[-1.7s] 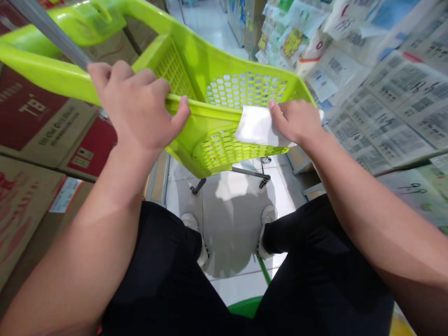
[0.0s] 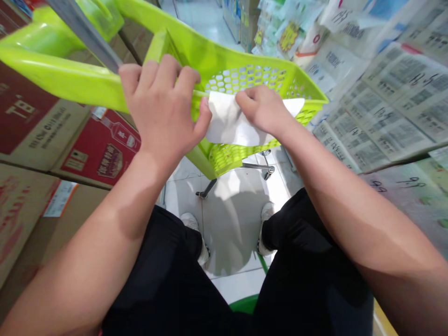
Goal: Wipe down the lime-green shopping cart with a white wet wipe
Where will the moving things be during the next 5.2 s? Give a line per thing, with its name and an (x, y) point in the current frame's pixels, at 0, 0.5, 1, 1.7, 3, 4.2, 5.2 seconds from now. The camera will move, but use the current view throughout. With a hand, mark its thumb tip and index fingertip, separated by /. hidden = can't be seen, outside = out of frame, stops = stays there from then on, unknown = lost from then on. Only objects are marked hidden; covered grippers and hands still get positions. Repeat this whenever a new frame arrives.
lime-green shopping cart: (206, 79) (212, 80) (203, 79) (198, 75) (201, 87) (224, 76) (222, 70)
white wet wipe: (237, 119) (243, 121) (238, 119) (217, 127) (251, 121) (239, 118) (236, 126)
left hand: (209, 104)/(197, 87) (221, 103)/(211, 83) (201, 96)/(195, 95) (196, 96)/(187, 91) (197, 93)/(192, 85) (230, 97)/(227, 70) (230, 98)/(219, 94)
right hand: (234, 93)/(238, 116) (243, 88)/(243, 105) (243, 88)/(247, 109) (196, 81)/(210, 112) (249, 94)/(256, 112) (237, 98)/(248, 108) (230, 91)/(227, 94)

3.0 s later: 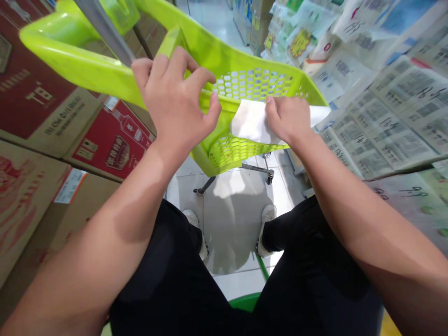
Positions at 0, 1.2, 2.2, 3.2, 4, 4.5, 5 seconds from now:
lime-green shopping cart: (217, 86) (242, 77) (239, 71) (232, 75) stops
white wet wipe: (260, 122) (250, 118) (247, 126) (241, 126) (244, 125) (238, 127) (252, 124)
left hand: (213, 92)/(208, 83) (246, 97)/(245, 71) (244, 98)/(234, 94) (233, 99)/(229, 99) (226, 99)/(224, 98) (230, 98)/(227, 94) (232, 95)/(225, 67)
right hand: (262, 96)/(266, 114) (252, 99)/(259, 109) (246, 92)/(240, 94) (239, 86)/(244, 113) (249, 89)/(254, 117) (237, 92)/(238, 112) (258, 95)/(257, 111)

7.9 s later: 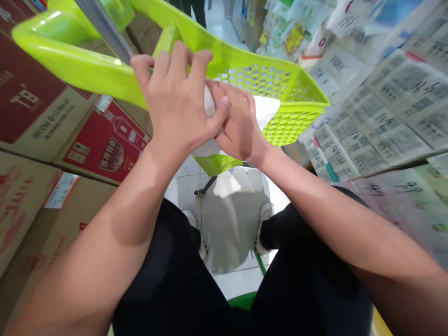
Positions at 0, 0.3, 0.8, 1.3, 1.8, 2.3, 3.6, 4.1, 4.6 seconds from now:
lime-green shopping cart: (218, 70) (214, 72) (211, 74) (212, 71) (210, 81) (222, 78) (250, 89) (259, 76) (257, 79)
white wet wipe: (255, 112) (225, 128) (227, 125) (226, 120) (259, 123) (238, 124) (205, 130) (222, 109) (225, 123)
left hand: (225, 103)/(211, 62) (222, 105)/(207, 83) (220, 101)/(209, 93) (216, 110)/(210, 90) (204, 106)/(205, 80) (198, 85)/(175, 54) (208, 109)/(203, 97) (232, 98)/(216, 64) (226, 93)/(205, 23)
right hand: (211, 119)/(203, 84) (222, 101)/(219, 100) (229, 103)/(231, 102) (224, 108)/(229, 104) (258, 123)/(271, 117) (246, 136)/(243, 104) (213, 155)/(211, 140) (228, 98)/(239, 91) (227, 127)/(231, 128)

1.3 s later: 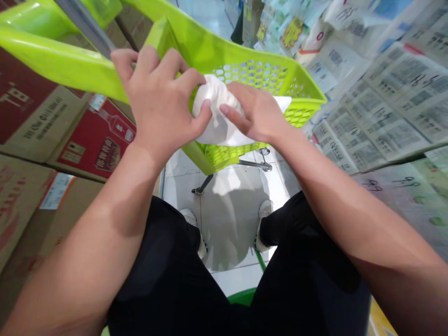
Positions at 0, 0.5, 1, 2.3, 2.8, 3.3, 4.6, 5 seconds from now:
lime-green shopping cart: (206, 65) (205, 76) (217, 73) (246, 84) (254, 70) (253, 73) (279, 40) (265, 67)
white wet wipe: (223, 117) (256, 119) (234, 121) (202, 127) (216, 104) (220, 119) (226, 160) (245, 146)
left hand: (211, 106)/(205, 85) (199, 102)/(200, 75) (193, 81)/(169, 49) (203, 106)/(199, 93) (225, 92)/(209, 57) (219, 87)/(196, 13) unknown
right hand: (219, 104)/(225, 100) (255, 119)/(269, 114) (243, 133)/(239, 100) (209, 152)/(207, 137) (222, 92)/(235, 87) (223, 124)/(228, 125) (279, 62)/(272, 101) (265, 83)/(260, 91)

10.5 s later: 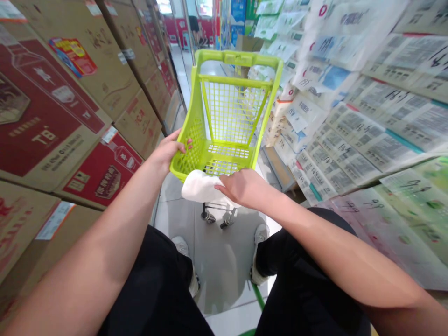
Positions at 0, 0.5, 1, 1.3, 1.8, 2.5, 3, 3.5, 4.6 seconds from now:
lime-green shopping cart: (225, 128) (234, 130) (231, 129) (228, 128) (232, 132) (232, 131) (225, 125) stops
white wet wipe: (208, 189) (200, 201) (202, 196) (198, 196) (200, 199) (203, 200) (206, 188) (194, 187) (200, 187)
left hand: (186, 152)/(191, 128) (205, 161)/(201, 138) (200, 157)/(196, 134) (196, 155)/(196, 132) (204, 162)/(201, 137) (206, 163)/(201, 137) (189, 150)/(192, 129) (185, 152)/(189, 129) (179, 156)/(176, 152)
right hand: (216, 186)/(228, 185) (206, 187)/(216, 186) (208, 187)/(219, 184) (205, 186)/(215, 183) (205, 188)/(213, 188) (206, 189)/(217, 187) (212, 183)/(221, 180) (201, 184)/(211, 182) (216, 175)/(230, 172)

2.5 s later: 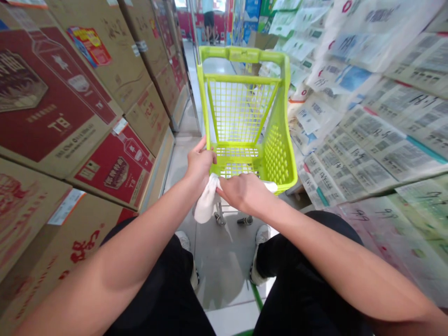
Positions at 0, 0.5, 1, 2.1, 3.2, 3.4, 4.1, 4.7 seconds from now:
lime-green shopping cart: (244, 129) (236, 123) (235, 124) (239, 123) (242, 120) (237, 121) (234, 145) (236, 134)
white wet wipe: (210, 197) (214, 186) (202, 184) (207, 183) (241, 179) (227, 185) (231, 174) (238, 170)
left hand: (215, 160)/(211, 133) (198, 146)/(202, 125) (194, 147)/(199, 125) (188, 151)/(185, 147) (204, 172)/(203, 186) (191, 166)/(190, 180) (166, 171)/(161, 179) (182, 171)/(186, 175)
right hand: (214, 187)/(224, 185) (220, 180)/(228, 178) (209, 181)/(218, 180) (225, 173)/(238, 170) (257, 134)/(250, 139) (241, 143)/(237, 148) (259, 127)/(253, 130) (205, 168)/(220, 168)

